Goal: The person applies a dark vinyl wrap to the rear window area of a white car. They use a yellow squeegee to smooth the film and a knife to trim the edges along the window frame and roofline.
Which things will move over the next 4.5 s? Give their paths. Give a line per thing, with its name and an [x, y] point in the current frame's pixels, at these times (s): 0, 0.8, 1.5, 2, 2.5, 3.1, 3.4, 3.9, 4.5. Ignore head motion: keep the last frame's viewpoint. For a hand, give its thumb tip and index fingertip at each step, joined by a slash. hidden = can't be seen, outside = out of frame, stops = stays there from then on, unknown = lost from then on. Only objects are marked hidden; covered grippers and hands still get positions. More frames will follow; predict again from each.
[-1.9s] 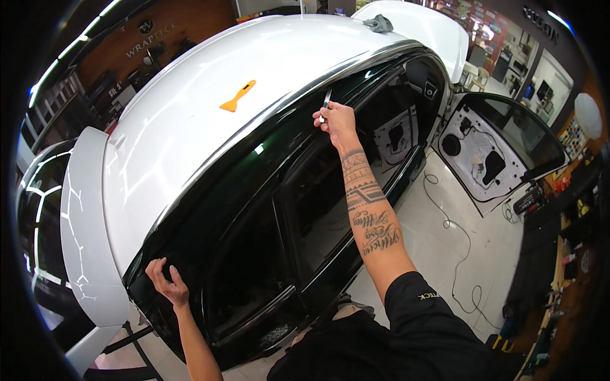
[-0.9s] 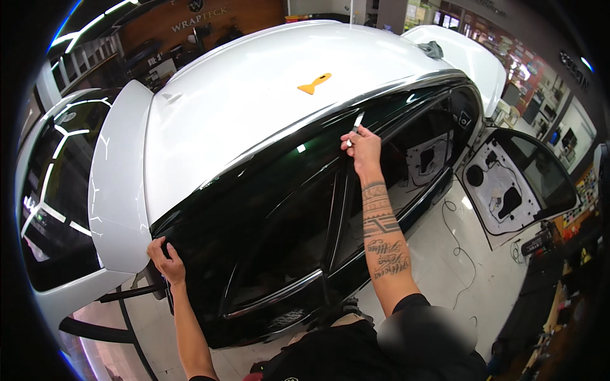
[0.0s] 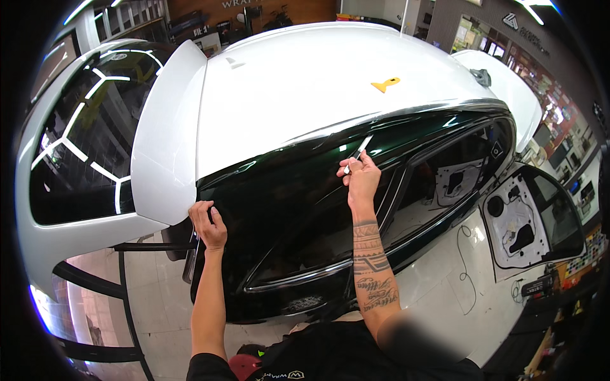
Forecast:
silver utility knife: [358, 154] [300, 175] [272, 182] [254, 188] [246, 193] hidden hidden hidden hidden
left hand: [213, 209]/[210, 203] [219, 209]/[217, 203] [252, 203]/[255, 190] [233, 203]/[235, 203] [229, 205]/[229, 207] [253, 194]/[252, 191] [251, 188]/[246, 183] [270, 179]/[263, 175] [262, 177]/[258, 171]
right hand: [350, 157]/[359, 148] [290, 181]/[301, 168] [258, 193]/[270, 180] [237, 202]/[251, 188] [233, 208]/[239, 196] [356, 332]/[344, 328] [359, 151]/[347, 131] [296, 157]/[291, 147] [304, 147]/[303, 142]

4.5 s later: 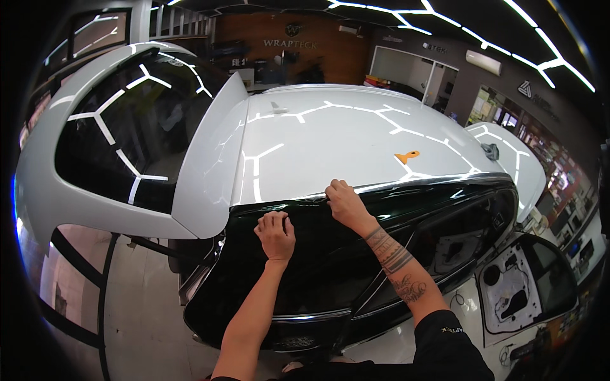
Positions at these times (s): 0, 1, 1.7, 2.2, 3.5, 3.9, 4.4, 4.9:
left hand: [287, 220]/[286, 214] outside [308, 281]/[307, 279] [267, 220]/[267, 223] [309, 210]/[315, 206] [300, 188]/[302, 181] [286, 231]/[285, 217] [295, 235]/[291, 216]
right hand: [329, 202]/[330, 197] [323, 203]/[324, 196] [317, 204]/[315, 201] [311, 202]/[314, 198] [320, 210]/[321, 208] [312, 206]/[313, 199] [292, 211]/[303, 204] [280, 195]/[299, 202]

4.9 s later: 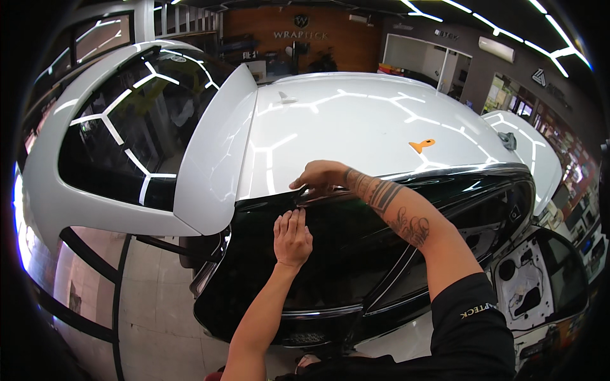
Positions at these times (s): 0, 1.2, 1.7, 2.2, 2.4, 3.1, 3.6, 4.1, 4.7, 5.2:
yellow squeegee: [422, 145] [422, 145] [422, 145] [417, 144] [412, 141] [480, 180] [498, 196] [491, 182] [493, 180] [474, 185]
dark green vinyl strip: hidden [488, 117] [454, 133] [449, 127] stops
left hand: [306, 229]/[301, 209] [471, 144]/[448, 130] [449, 83]/[450, 86] [399, 145]/[391, 133] [396, 141]/[388, 138] [447, 180]/[450, 178] [433, 194]/[434, 173] [289, 242]/[282, 233] [290, 240]/[286, 228] [279, 243]/[276, 231]
right hand: [290, 187]/[310, 194] [475, 26]/[457, 24] [558, 204]/[553, 195] [511, 303]/[508, 295] [503, 292]/[499, 284] [478, 223]/[476, 217] [485, 195]/[481, 194] [483, 182]/[483, 183] [482, 180]/[478, 181] [462, 183]/[455, 184]

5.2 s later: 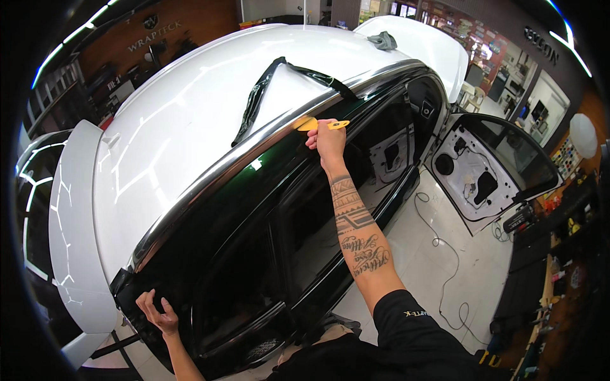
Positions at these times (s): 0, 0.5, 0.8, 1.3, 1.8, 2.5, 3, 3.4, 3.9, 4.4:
yellow squeegee: [321, 125] [273, 161] [226, 201] [167, 265] [170, 264] [173, 259] [160, 294] [161, 295] stops
left hand: [160, 299]/[151, 291] [156, 307]/[144, 299] [160, 307]/[148, 298] [165, 307]/[152, 299] [134, 268]/[126, 250] [135, 270]/[130, 264] [135, 275]/[132, 270] [140, 286]/[139, 281] [145, 294]/[141, 286] [138, 290]/[121, 269]
right hand: [319, 122]/[309, 127] [274, 154]/[265, 165] [226, 195]/[222, 203] [167, 251]/[165, 263] [172, 255]/[169, 257] [172, 252]/[167, 245] [163, 290]/[148, 283] [159, 285]/[144, 281] [155, 288]/[146, 282] [159, 282]/[155, 277]

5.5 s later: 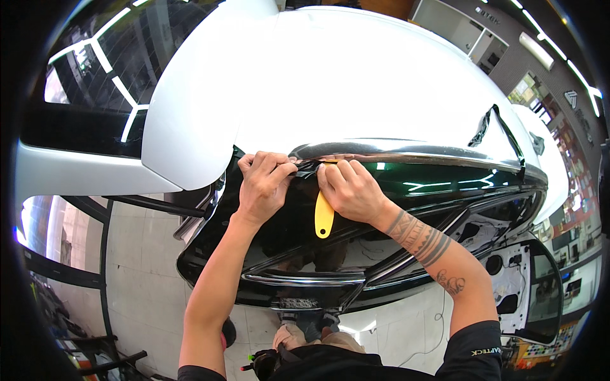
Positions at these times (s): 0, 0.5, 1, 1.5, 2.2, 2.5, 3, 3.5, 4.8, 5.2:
yellow squeegee: [325, 203] [314, 203] [383, 174] [381, 90] stops
silver utility knife: hidden hidden hidden hidden [383, 191] [355, 167] [362, 164] [370, 160] stops
left hand: [288, 176]/[293, 170] [290, 170]/[293, 162] [300, 190]/[302, 174] [306, 192]/[310, 160] [302, 186]/[308, 169] [305, 180]/[310, 169] [305, 179]/[311, 167] [301, 173]/[306, 162] [303, 176]/[306, 169] [303, 172]/[306, 163]
right hand: [325, 180]/[330, 174] [321, 179]/[318, 170] [385, 150]/[376, 132] [392, 84]/[390, 78] [411, 207]/[395, 187] [384, 184]/[363, 168] [391, 179]/[375, 165] [384, 169]/[383, 168] [380, 163]/[387, 163] [378, 167]/[385, 166]

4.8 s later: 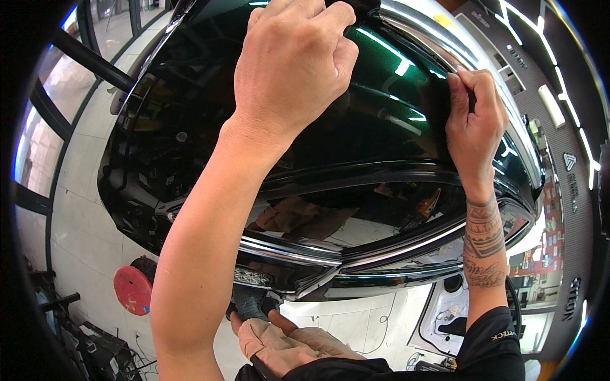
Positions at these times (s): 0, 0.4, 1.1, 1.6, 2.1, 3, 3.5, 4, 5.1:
silver utility knife: [437, 58] [435, 62] [433, 61] [433, 70] [436, 74] [442, 78] [464, 65] stops
left hand: [330, 33]/[342, 21] [330, 30]/[340, 23] [329, 29]/[341, 22] [329, 31]/[341, 24] [326, 31]/[338, 24] [327, 26]/[342, 22] [329, 22]/[352, 18] [317, 19]/[334, 12] [293, 24]/[321, 20]
right hand: [449, 76]/[458, 80] [446, 79]/[455, 82] [442, 79]/[455, 88] [440, 89]/[449, 95] [444, 92]/[454, 102] [450, 97]/[461, 104] [471, 92]/[468, 92] [466, 87]/[467, 91] [466, 81]/[465, 84]

